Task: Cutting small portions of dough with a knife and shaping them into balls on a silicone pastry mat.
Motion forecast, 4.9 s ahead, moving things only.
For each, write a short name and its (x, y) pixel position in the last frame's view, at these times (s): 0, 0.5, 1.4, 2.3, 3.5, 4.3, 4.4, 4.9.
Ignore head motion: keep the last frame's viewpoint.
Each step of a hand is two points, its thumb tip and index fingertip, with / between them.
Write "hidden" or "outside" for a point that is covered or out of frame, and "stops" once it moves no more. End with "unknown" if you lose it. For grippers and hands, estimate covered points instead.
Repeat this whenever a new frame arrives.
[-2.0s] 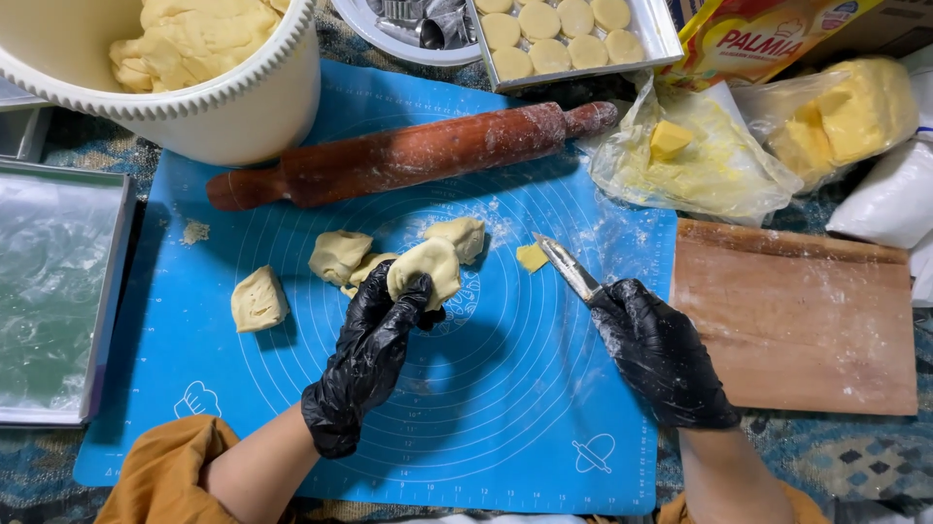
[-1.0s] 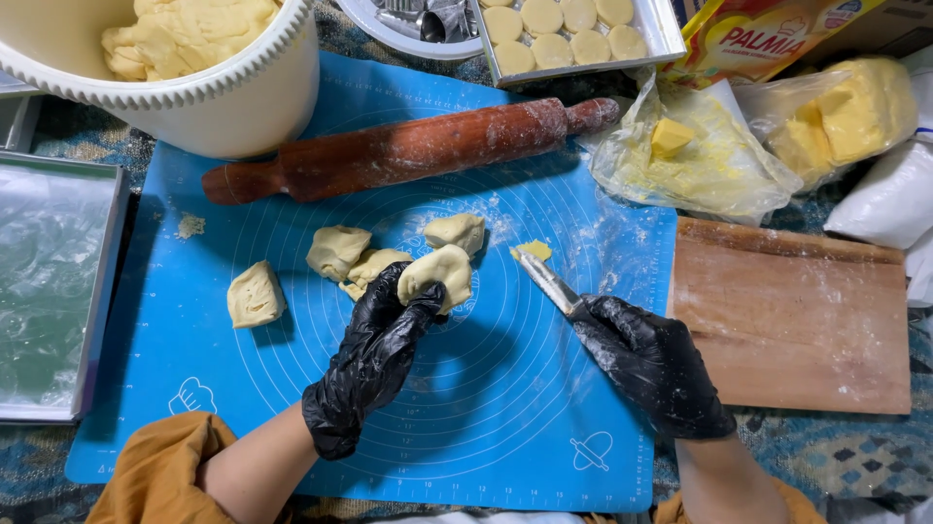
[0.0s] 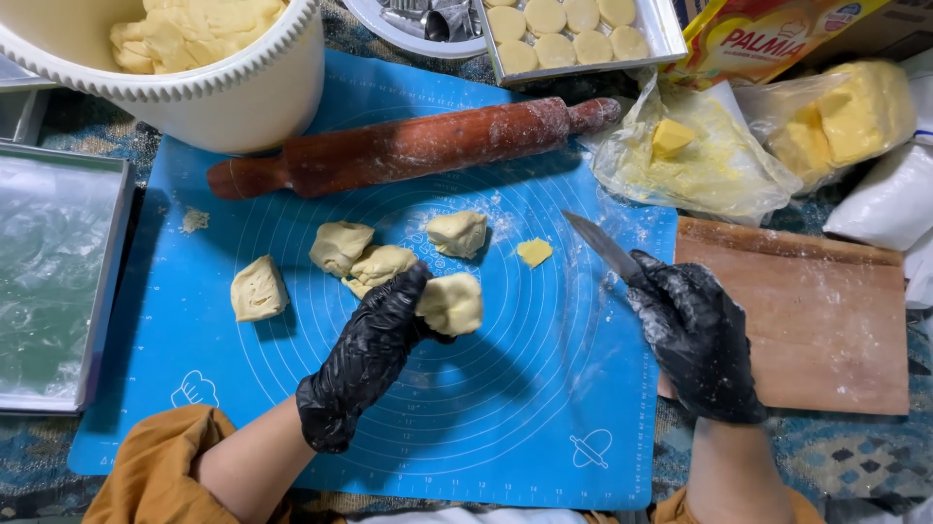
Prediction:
small metal knife: (620, 262) (589, 275) (584, 283) (570, 285) (543, 311) (619, 253) (606, 261) (578, 275)
small piece of dough: (450, 303) (447, 284) (446, 278) (443, 281) (461, 295) (464, 313) (458, 304) (452, 300)
left hand: (447, 288)/(475, 286) (462, 287)/(454, 247) (435, 289)/(452, 247) (435, 292)/(454, 252) (431, 281)/(458, 265) (458, 296)/(466, 287) (457, 303)/(450, 284) (454, 292)/(476, 268)
right hand: (640, 283)/(639, 265) (590, 297)/(601, 270) (589, 302)/(595, 277) (589, 316)/(574, 295) (572, 331)/(552, 295) (624, 285)/(632, 254) (601, 293)/(609, 258) (595, 293)/(600, 254)

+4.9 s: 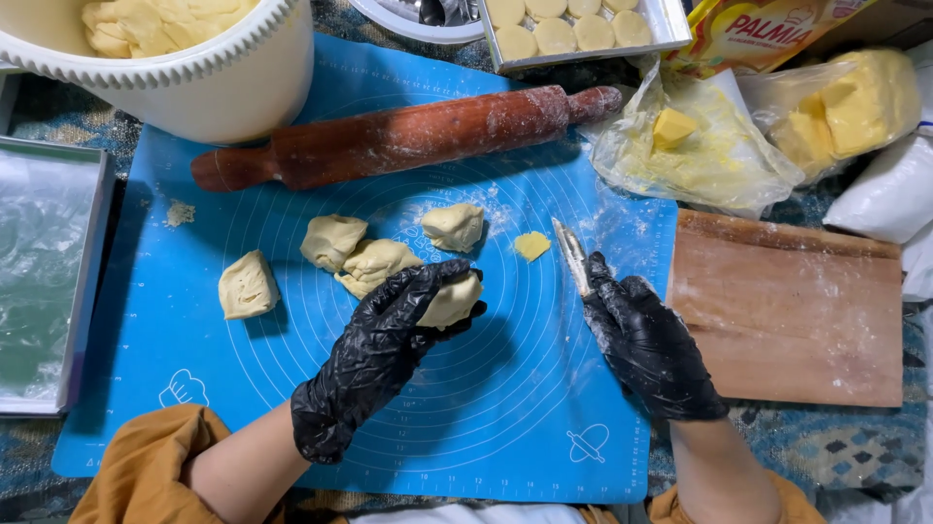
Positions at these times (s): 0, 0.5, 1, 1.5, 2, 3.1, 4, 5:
small metal knife: (580, 272) (571, 271) (571, 269) (575, 268) (572, 269) (519, 337) (589, 265) (579, 263)
small piece of dough: (452, 300) (453, 297) (447, 297) (446, 299) (445, 301) (472, 328) (434, 289) (426, 286)
left hand: (455, 291)/(476, 266) (456, 274)/(454, 252) (438, 284)/(456, 270) (435, 288)/(453, 272) (435, 289)/(453, 273) (455, 284)/(499, 304) (443, 272)/(451, 260) (421, 278)/(434, 260)
right hand: (598, 291)/(603, 251) (595, 294)/(591, 255) (585, 307)/(573, 277) (602, 298)/(579, 274) (596, 301)/(575, 277) (533, 343)/(577, 348) (589, 284)/(598, 260) (578, 292)/(594, 265)

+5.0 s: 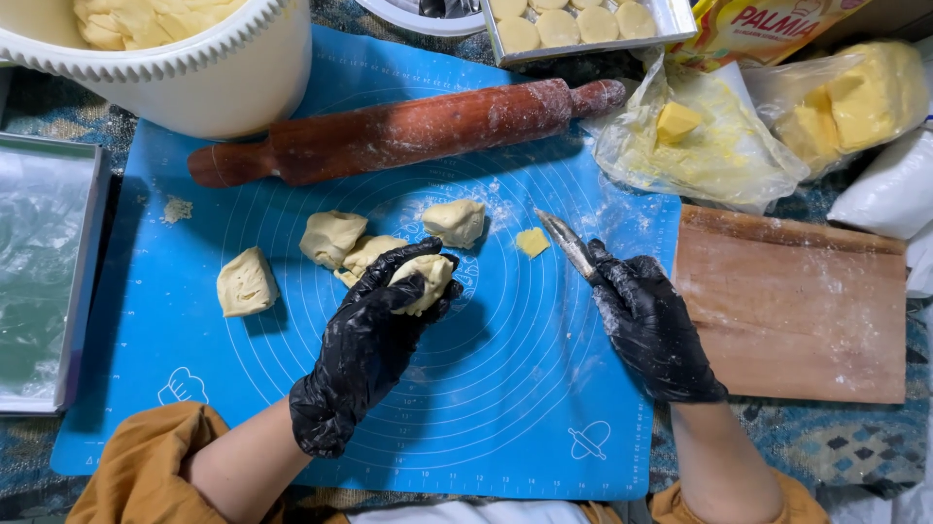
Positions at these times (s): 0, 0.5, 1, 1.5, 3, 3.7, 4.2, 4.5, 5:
small metal knife: (579, 258) (575, 260) (570, 267) (571, 275) (544, 320) (574, 279) (578, 276) (594, 254) (574, 267)
small piece of dough: (424, 281) (428, 288) (425, 292) (422, 294) (467, 307) (438, 292) (456, 331) (436, 292) (434, 293)
left hand: (419, 274)/(432, 255) (416, 264)/(424, 247) (417, 278)/(418, 256) (405, 280)/(431, 262) (464, 280)/(494, 271) (414, 254)/(462, 255) (473, 323)/(486, 316) (438, 283)/(448, 273) (459, 303)/(447, 279)
right hand: (577, 287)/(594, 260) (582, 286)/(591, 265) (590, 288)/(595, 258) (602, 292)/(576, 270) (576, 321)/(590, 296) (599, 301)/(584, 273) (595, 304)/(594, 269) (606, 293)/(607, 258) (597, 300)/(582, 269)

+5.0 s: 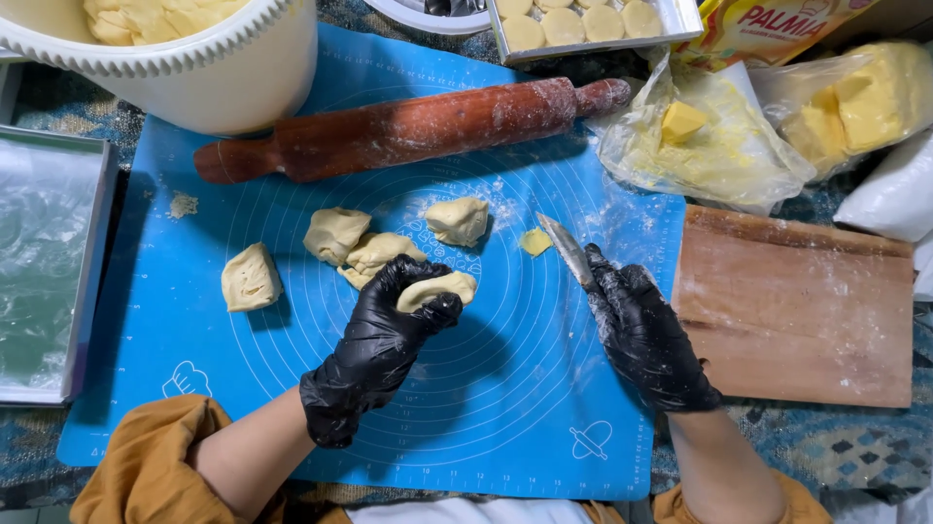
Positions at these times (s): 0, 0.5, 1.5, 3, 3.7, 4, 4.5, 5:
small metal knife: (577, 265) (571, 269) (582, 283) (509, 322) (567, 285) (571, 276) (570, 280) (576, 266)
small piece of dough: (437, 290) (439, 302) (430, 300) (476, 310) (436, 301) (433, 286) (450, 298) (443, 296)
left hand: (462, 300)/(451, 276) (479, 312)/(463, 287) (409, 267)/(422, 305) (448, 284)/(501, 280) (462, 292)/(461, 277) (447, 293)/(432, 309) (476, 286)/(483, 266) (460, 281)/(466, 283)
right hand: (601, 298)/(586, 267) (589, 301)/(573, 272) (595, 316)/(582, 272) (543, 325)/(516, 318) (609, 326)/(590, 291) (601, 302)/(590, 273) (584, 311)/(586, 265) (594, 290)/(580, 267)

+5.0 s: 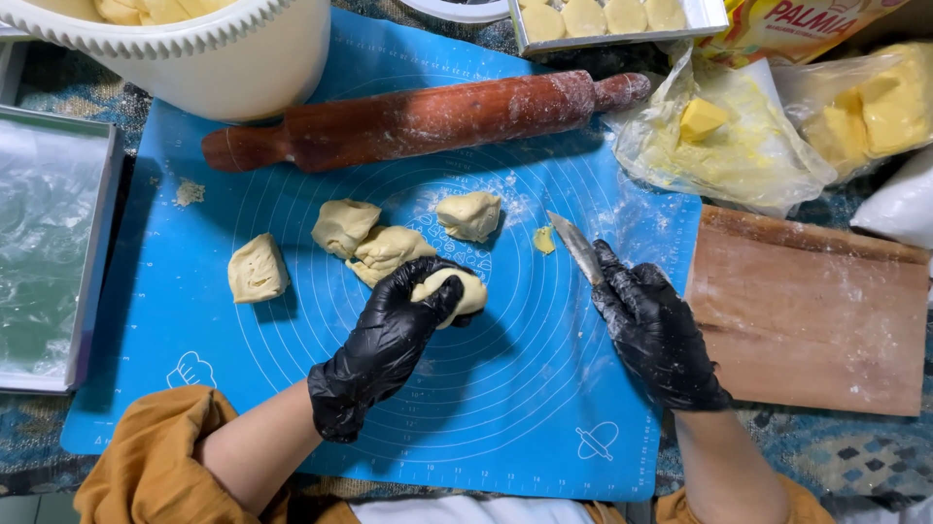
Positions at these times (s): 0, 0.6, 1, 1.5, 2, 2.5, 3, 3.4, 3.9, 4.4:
small metal knife: (589, 265) (554, 314) (571, 301) (618, 274) (613, 259) (531, 315) (547, 310) (561, 310) (538, 340) (616, 273)
small piece of dough: (453, 293) (484, 292) (491, 293) (468, 307) (454, 303) (463, 308) (463, 292) (464, 292) (492, 334) (447, 270)
left hand: (471, 278)/(477, 280) (505, 307)/(502, 261) (494, 322)/(511, 268) (488, 288)/(502, 282) (473, 286)/(488, 263) (480, 285)/(487, 269) (463, 288)/(484, 238) (476, 281)/(469, 227) (498, 339)/(513, 309) (474, 293)/(451, 226)
right hand: (607, 290)/(593, 266) (561, 342)/(556, 300) (582, 284)/(598, 295) (634, 291)/(634, 259) (614, 304)/(616, 260) (560, 345)/(540, 308) (600, 326)/(566, 315) (592, 328)/(575, 295) (575, 369)/(558, 331) (648, 306)/(636, 268)

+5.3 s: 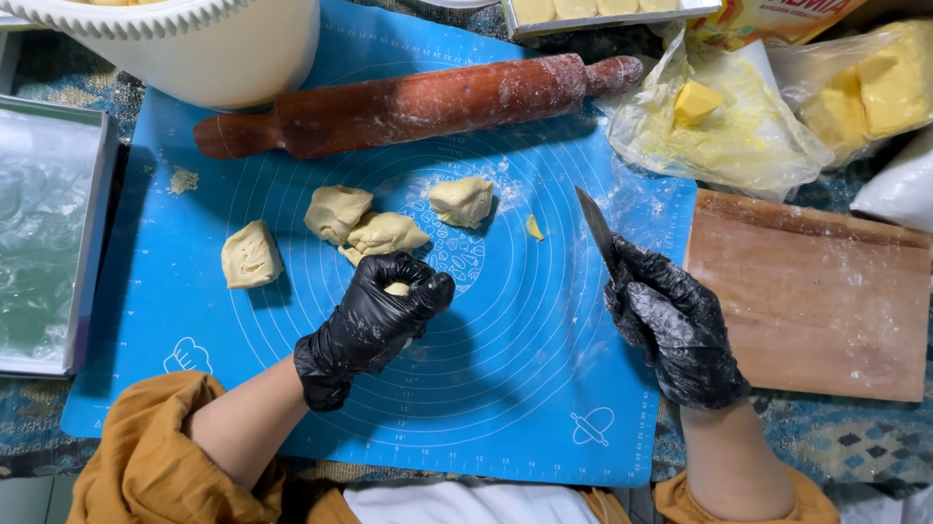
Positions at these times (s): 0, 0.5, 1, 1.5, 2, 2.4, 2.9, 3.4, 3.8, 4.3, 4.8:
small metal knife: (606, 245) (581, 250) (519, 282) (500, 287) (495, 295) (511, 300) (526, 292) (525, 274) (504, 299) (508, 311) (497, 312)
small piece of dough: (398, 290) (468, 271) (472, 263) (470, 264) (469, 268) (476, 270) (478, 276) (471, 267) (463, 272) stops
left hand: (466, 283)/(420, 325) (497, 269)/(489, 254) (461, 285)/(459, 262) (450, 283)/(455, 275) (448, 292)/(458, 284) (468, 300)/(465, 267) (459, 288)/(452, 257) (446, 285)/(439, 242) (442, 304)/(437, 275) (458, 294)/(453, 279) (429, 299)/(445, 280)
right hand: (627, 288)/(621, 245) (594, 293)/(589, 239) (540, 335)/(535, 299) (523, 327)/(521, 297) (533, 332)/(512, 295) (566, 324)/(521, 306) (572, 319)/(538, 287) (559, 312)/(534, 273) (538, 341)/(532, 316) (549, 341)/(525, 318) (528, 352)/(516, 323)

